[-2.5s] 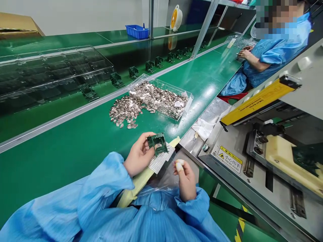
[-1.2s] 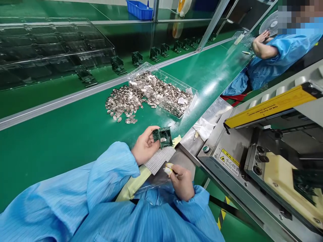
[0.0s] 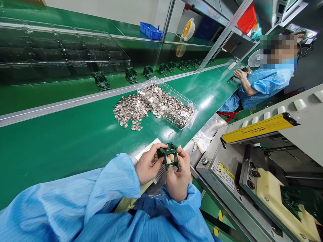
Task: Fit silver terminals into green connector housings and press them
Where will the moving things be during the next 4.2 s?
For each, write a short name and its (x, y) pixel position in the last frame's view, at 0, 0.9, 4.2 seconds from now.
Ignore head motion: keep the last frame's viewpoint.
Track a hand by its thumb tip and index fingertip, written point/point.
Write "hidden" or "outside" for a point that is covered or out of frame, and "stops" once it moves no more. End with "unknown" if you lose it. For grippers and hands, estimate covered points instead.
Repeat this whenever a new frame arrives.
green connector housing: (169, 157) (273, 237) hidden
green connector housing: (299, 200) (299, 200) (95, 89)
left hand: (164, 158)/(167, 148) (249, 206)/(259, 188) (98, 94)/(86, 80)
right hand: (170, 159)/(168, 159) outside/(292, 224) (188, 145)/(186, 140)

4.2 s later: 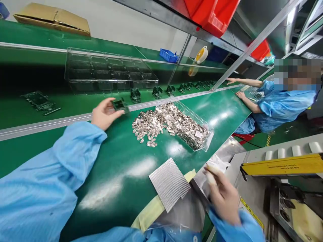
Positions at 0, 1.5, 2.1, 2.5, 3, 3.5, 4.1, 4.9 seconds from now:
green connector housing: (120, 106) (124, 99) stops
green connector housing: (39, 102) (81, 111) (172, 187) (169, 187) (169, 187) (169, 188) (167, 190) (195, 197)
small silver terminals: hidden (176, 150) (182, 183) hidden hidden hidden hidden hidden
left hand: (123, 110)/(115, 98) (99, 123)/(87, 116) (167, 193)/(162, 170) (164, 194)/(164, 175) (162, 191)/(165, 177) (163, 190)/(163, 178) (162, 194)/(161, 179) (179, 191)/(175, 175)
right hand: (203, 172)/(202, 165) (178, 148)/(176, 150) (184, 189)/(182, 185) (171, 193)/(168, 193) (166, 194)/(171, 184) (165, 193)/(171, 183) (163, 189)/(172, 182) (189, 206)/(184, 200)

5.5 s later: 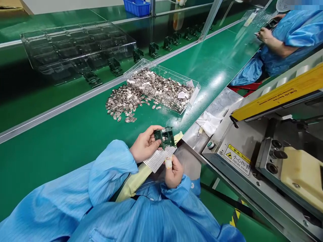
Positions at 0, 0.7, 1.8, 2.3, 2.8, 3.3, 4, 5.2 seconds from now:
green connector housing: (319, 173) (319, 173) (319, 173) (319, 173) (319, 173) (319, 173) outside (211, 176)
green connector housing: (165, 137) (158, 139) (159, 148) (162, 148) (159, 150) (172, 161) outside outside
left hand: (163, 141)/(163, 130) (156, 144)/(154, 132) (148, 152)/(149, 141) (147, 152)/(151, 141) (151, 155)/(153, 144) (172, 170)/(175, 157) outside (205, 184)/(217, 164)
right hand: (167, 159)/(164, 166) (172, 168)/(171, 164) (155, 152)/(153, 147) (153, 151)/(154, 143) (157, 153)/(164, 140) (176, 174)/(185, 150) outside outside

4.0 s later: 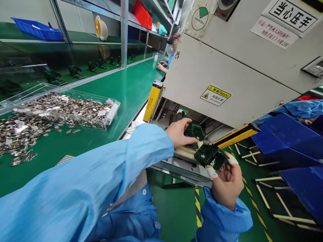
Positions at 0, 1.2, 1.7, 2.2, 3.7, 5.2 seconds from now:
green connector housing: (194, 132) (135, 170) (137, 160) outside outside outside
green connector housing: (211, 157) (187, 135) stops
left hand: (198, 141)/(194, 121) (127, 180)/(138, 158) (132, 168)/(139, 154) outside outside (34, 190)/(33, 177)
right hand: (205, 165)/(224, 153) (220, 173)/(224, 167) unknown

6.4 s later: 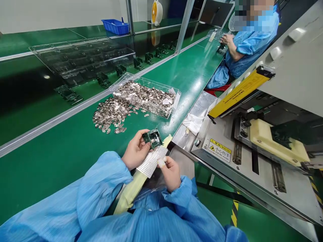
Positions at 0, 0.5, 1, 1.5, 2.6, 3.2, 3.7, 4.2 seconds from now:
green connector housing: (284, 136) (284, 136) (284, 136) (284, 136) (284, 136) outside (270, 169) (215, 172)
green connector housing: (152, 139) (153, 139) (152, 142) (156, 150) (181, 174) outside (312, 161) (300, 160)
left hand: (155, 143)/(150, 132) (153, 143)/(150, 133) (152, 147)/(151, 135) (155, 154)/(154, 143) (178, 174)/(182, 160) (307, 157)/(296, 139) unknown
right hand: (159, 159)/(158, 165) (159, 165)/(157, 171) (168, 167)/(169, 168) (166, 157)/(163, 156) (186, 201)/(192, 160) outside (318, 168)/outside outside

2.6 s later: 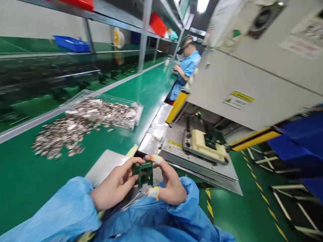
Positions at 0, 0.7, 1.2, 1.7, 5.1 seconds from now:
green connector housing: (213, 139) (216, 137) (189, 149) (161, 162) outside
green connector housing: (143, 174) (250, 154) (228, 141) (225, 142) hidden
left hand: (142, 175)/(146, 162) (217, 138)/(213, 129) unknown
right hand: (147, 195)/(151, 159) (243, 159)/(249, 150) (223, 144)/(226, 133) (227, 151)/(231, 138) unknown

